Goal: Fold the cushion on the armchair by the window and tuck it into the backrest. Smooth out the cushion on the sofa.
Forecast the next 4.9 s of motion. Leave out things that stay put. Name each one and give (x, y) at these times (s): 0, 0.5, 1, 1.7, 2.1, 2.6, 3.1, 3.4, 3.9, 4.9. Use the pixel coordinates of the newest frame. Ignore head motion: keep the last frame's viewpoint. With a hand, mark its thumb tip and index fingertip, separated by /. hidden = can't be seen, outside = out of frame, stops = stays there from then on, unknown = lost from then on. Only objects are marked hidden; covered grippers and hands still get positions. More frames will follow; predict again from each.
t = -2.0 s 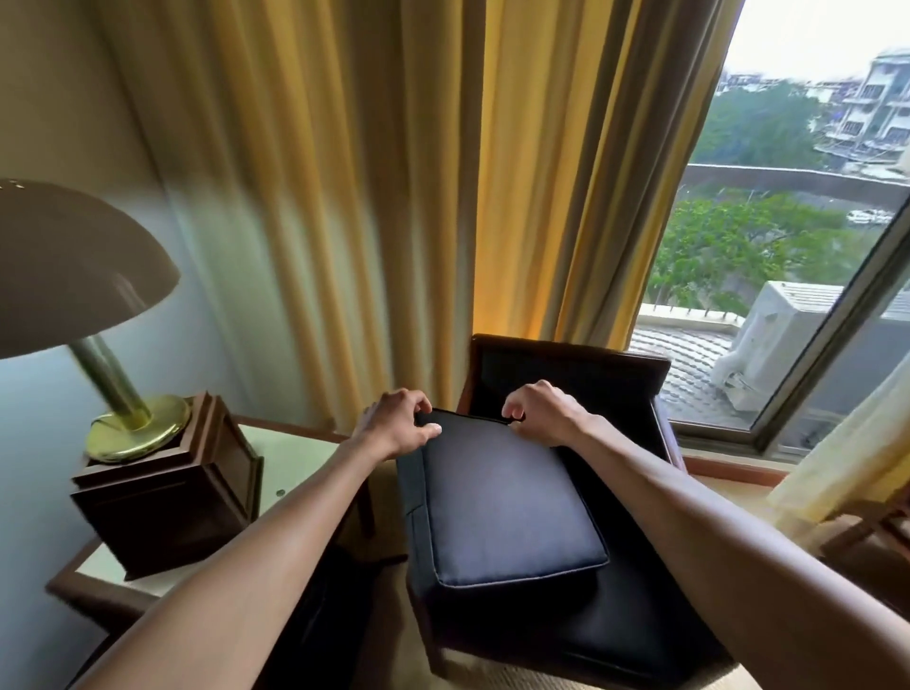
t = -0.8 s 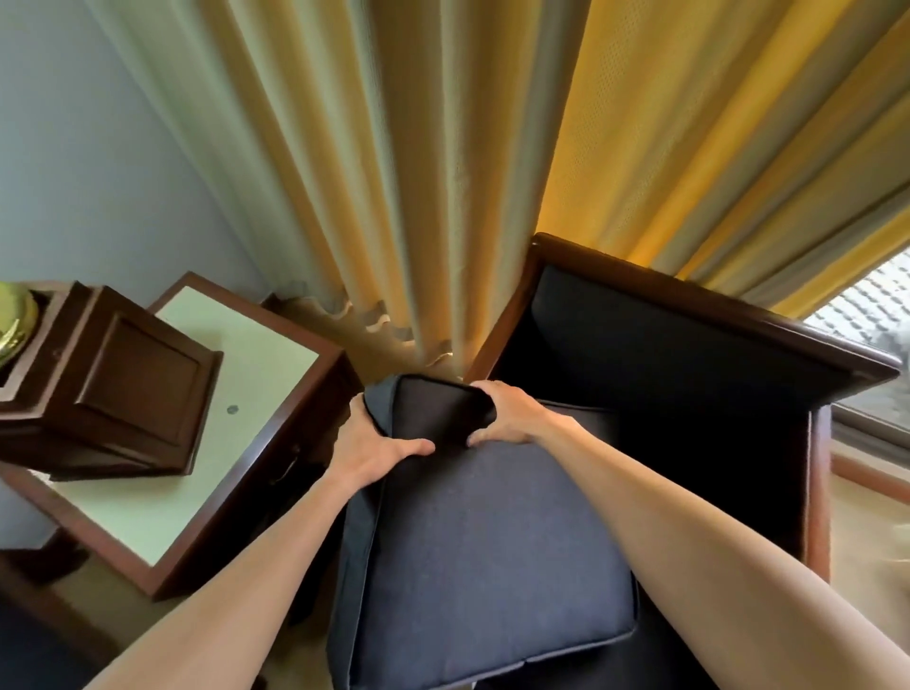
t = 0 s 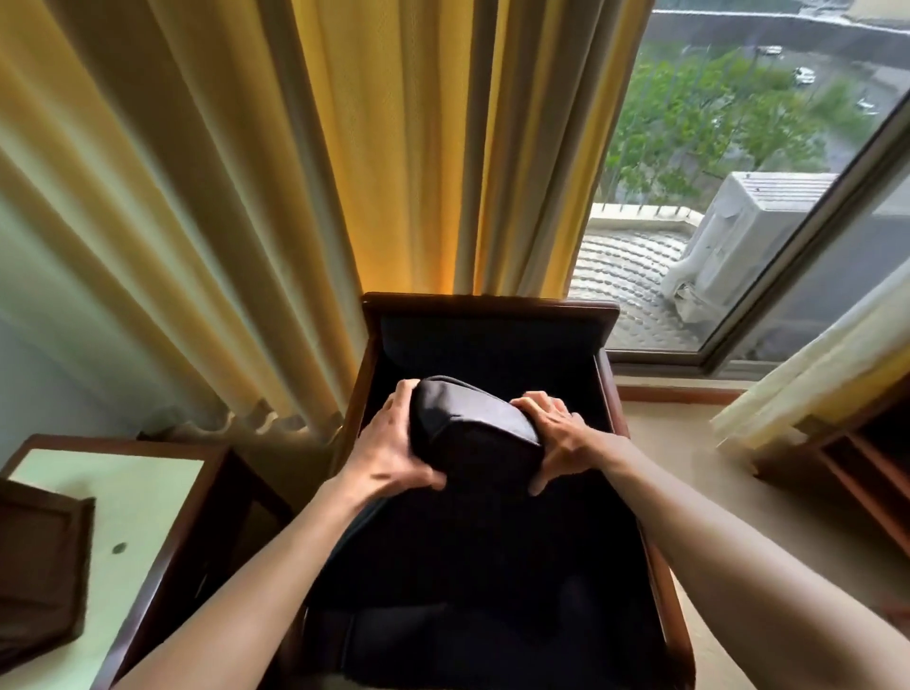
dark armchair back cushion: (469, 498) (519, 470) (483, 530) (488, 450) (490, 393) (486, 378) (487, 364) (487, 359) (486, 357) hidden
left hand: (452, 482)/(420, 381) (410, 483)/(385, 390) (338, 541)/(328, 477) (426, 451)/(444, 396) (427, 387)/(448, 345) (434, 372)/(452, 329) (454, 366)/(446, 317) (456, 358)/(447, 315) (450, 339)/(444, 323) unknown
right hand: (531, 495)/(509, 407) (517, 477)/(512, 424) (484, 529)/(477, 451) (543, 454)/(533, 407) (533, 393)/(530, 356) (524, 386)/(527, 336) (528, 372)/(538, 327) (523, 358)/(533, 317) (519, 355)/(522, 319) unknown

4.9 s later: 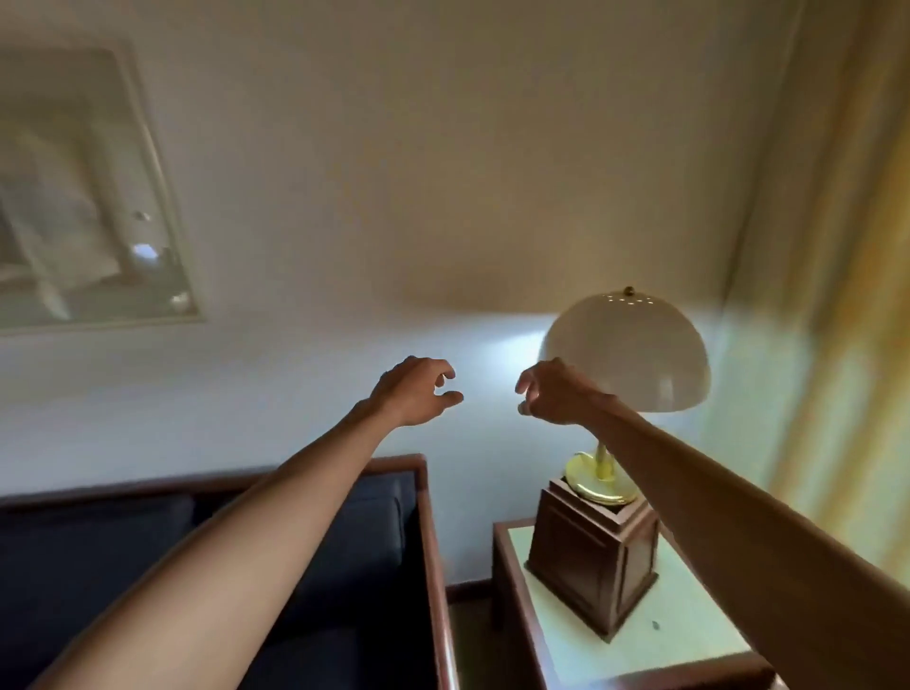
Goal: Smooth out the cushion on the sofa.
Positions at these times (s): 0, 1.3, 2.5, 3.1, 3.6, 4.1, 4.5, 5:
dark sofa back cushion: (320, 555) (302, 534) (316, 533) stops
left hand: (464, 394)/(453, 378) (247, 542)/(264, 487) (268, 532)/(275, 486) (255, 505)/(255, 480) (93, 492)/(98, 476) (15, 557)/(52, 505) (17, 561)/(50, 514) (36, 559)/(65, 511)
right hand: (519, 407)/(516, 396) (345, 531)/(346, 480) (366, 522)/(362, 486) (308, 507)/(312, 484) (131, 488)/(130, 485) (89, 548)/(120, 499) (104, 550)/(134, 509) (123, 548)/(149, 499)

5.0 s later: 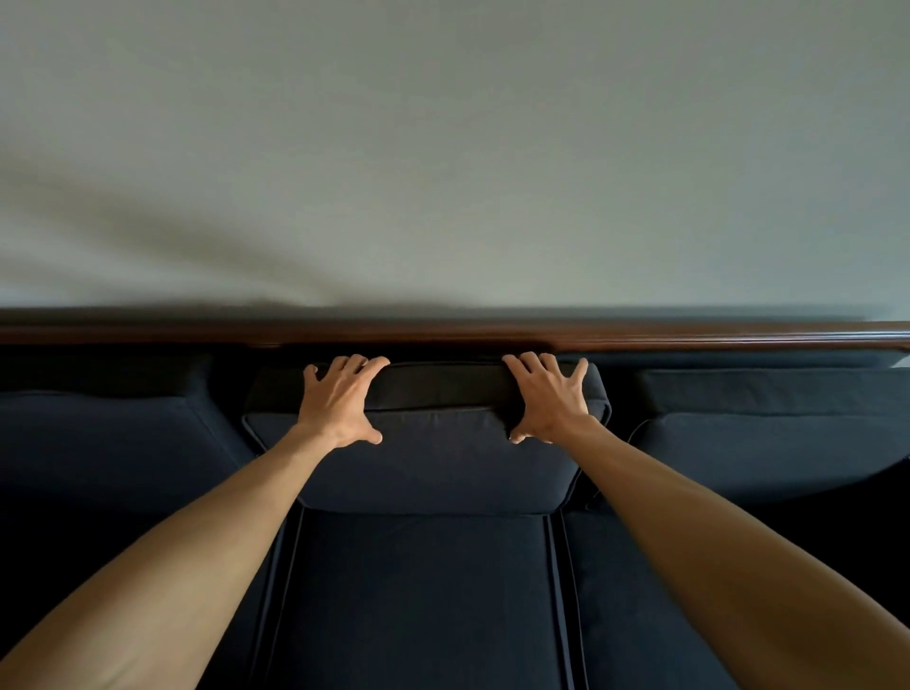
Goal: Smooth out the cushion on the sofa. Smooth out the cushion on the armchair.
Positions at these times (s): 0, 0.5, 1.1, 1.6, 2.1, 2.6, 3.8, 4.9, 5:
dark sofa back cushion: (107, 434) (107, 434) (107, 434) (60, 435) (43, 442) (59, 433) outside hidden hidden
left hand: (382, 439)/(383, 358) (386, 420)/(377, 347) (40, 420)/(40, 344) outside outside outside outside unknown
right hand: (508, 440)/(509, 354) (485, 434)/(495, 346) (134, 415)/(163, 341) (132, 440)/(155, 351) (134, 449)/(149, 378) (157, 428)/(159, 347) outside unknown

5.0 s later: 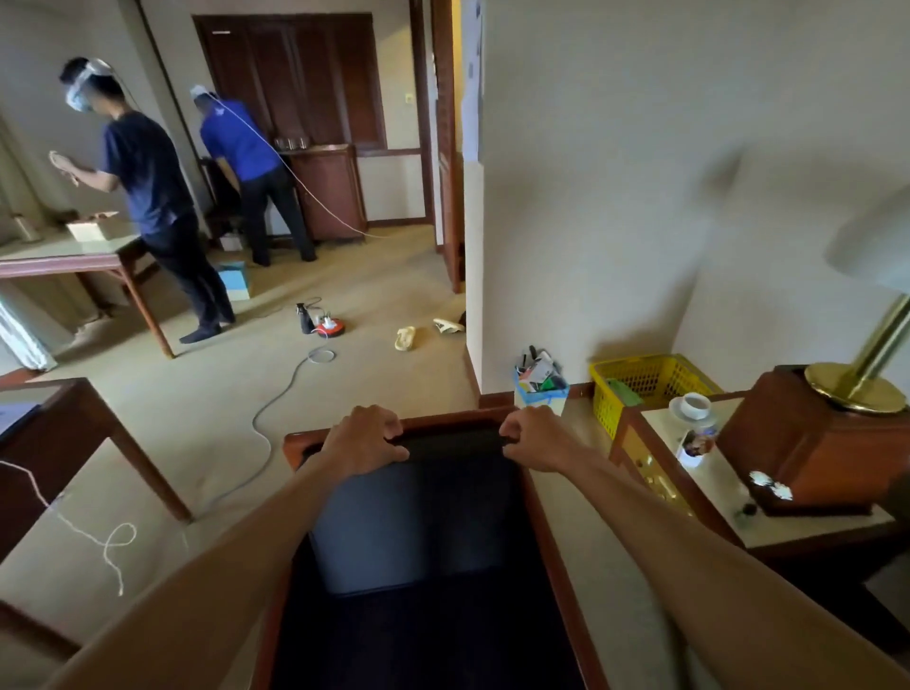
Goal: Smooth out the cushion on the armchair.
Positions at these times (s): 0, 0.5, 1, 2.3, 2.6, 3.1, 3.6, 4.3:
left hand: (409, 454)/(399, 436) (356, 448)/(335, 446) (385, 494)/(376, 439) (360, 515)/(366, 451) (364, 501)/(372, 445) (360, 507)/(366, 446) (364, 507)/(370, 458) (367, 487)/(364, 443)
right hand: (505, 453)/(500, 439) (468, 433)/(481, 420) (446, 485)/(444, 431) (453, 501)/(446, 445) (458, 491)/(454, 439) (444, 492)/(450, 441) (450, 494)/(455, 443) (449, 478)/(444, 439)

